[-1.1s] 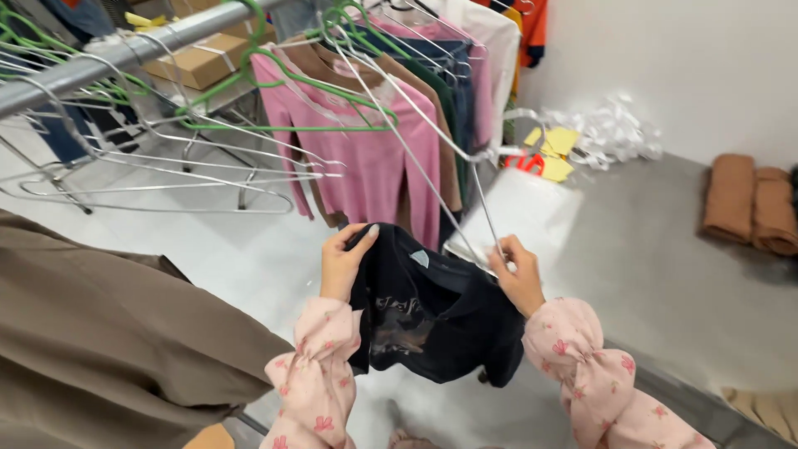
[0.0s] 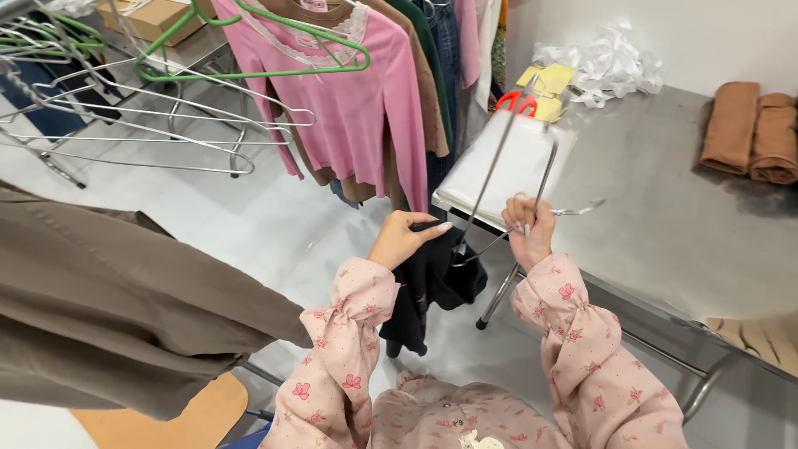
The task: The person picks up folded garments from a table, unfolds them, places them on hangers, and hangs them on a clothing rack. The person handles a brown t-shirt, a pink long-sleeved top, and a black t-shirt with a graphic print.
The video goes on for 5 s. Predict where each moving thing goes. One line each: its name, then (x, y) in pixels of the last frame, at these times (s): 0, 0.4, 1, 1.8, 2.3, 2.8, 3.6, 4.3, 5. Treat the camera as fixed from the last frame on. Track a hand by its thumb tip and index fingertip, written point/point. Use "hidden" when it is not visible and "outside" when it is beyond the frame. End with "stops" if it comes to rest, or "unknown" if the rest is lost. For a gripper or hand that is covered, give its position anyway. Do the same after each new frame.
black graphic t-shirt: (430, 281) (428, 281) (443, 280) (435, 286) (428, 278) (425, 282) (446, 305) (455, 267) (430, 191)
white wire hanger: (511, 187) (477, 223) (489, 220) (441, 224) (409, 214) (415, 216) (454, 227) (443, 182) (401, 122)
left hand: (448, 227)/(444, 222) (369, 193)/(368, 191) (360, 219)/(357, 217) (391, 232)/(379, 229) (355, 222)/(342, 224) (360, 232)/(349, 231) (401, 229)/(381, 226) (376, 160)/(371, 152) (321, 74)/(339, 85)
right hand: (523, 195)/(533, 227) (512, 227)/(523, 242) (506, 202)/(512, 210) (512, 235)/(499, 214) (582, 231)/(596, 221) (568, 239)/(557, 201) (512, 232)/(533, 242) (495, 205)/(508, 218) (444, 138)/(454, 153)

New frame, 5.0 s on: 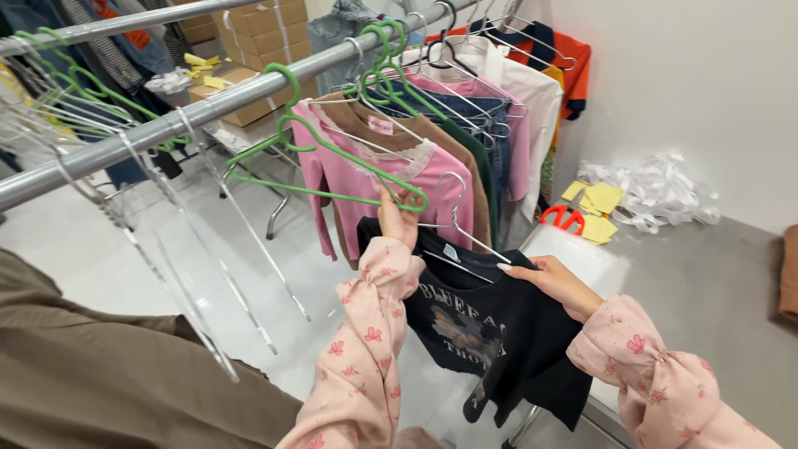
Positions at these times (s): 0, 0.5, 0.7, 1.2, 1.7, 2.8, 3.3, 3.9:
black graphic t-shirt: (480, 324) (428, 298) (402, 295) (386, 297) (392, 259) (390, 228) (373, 231) (373, 231)
white wire hanger: (455, 246) (401, 212) (385, 205) (363, 210) (372, 157) (343, 128) (346, 133) (346, 133)
green plastic hanger: (318, 165) (254, 194) (226, 219) (205, 247) (201, 256) stops
silver wire hanger: (243, 224) (242, 237) (220, 249) (197, 263) (193, 269) stops
silver wire hanger: (199, 249) (220, 255) (213, 265) (191, 272) stops
silver wire hanger: (150, 268) (150, 268) (179, 283) stops
left hand: (380, 184)/(395, 196) (311, 230)/(332, 235) (278, 254)/(299, 257) (278, 261)/(297, 235) (357, 190)/(370, 187) (370, 167)/(384, 171) (371, 183)/(384, 188) (441, 289)/(448, 294)
right hand: (498, 269)/(508, 284) (449, 234)/(453, 245) (433, 231)/(434, 239) (407, 237)/(409, 245) (406, 186)/(410, 192) (406, 183)/(394, 163) (443, 181)/(443, 156) (651, 344)/(652, 331)

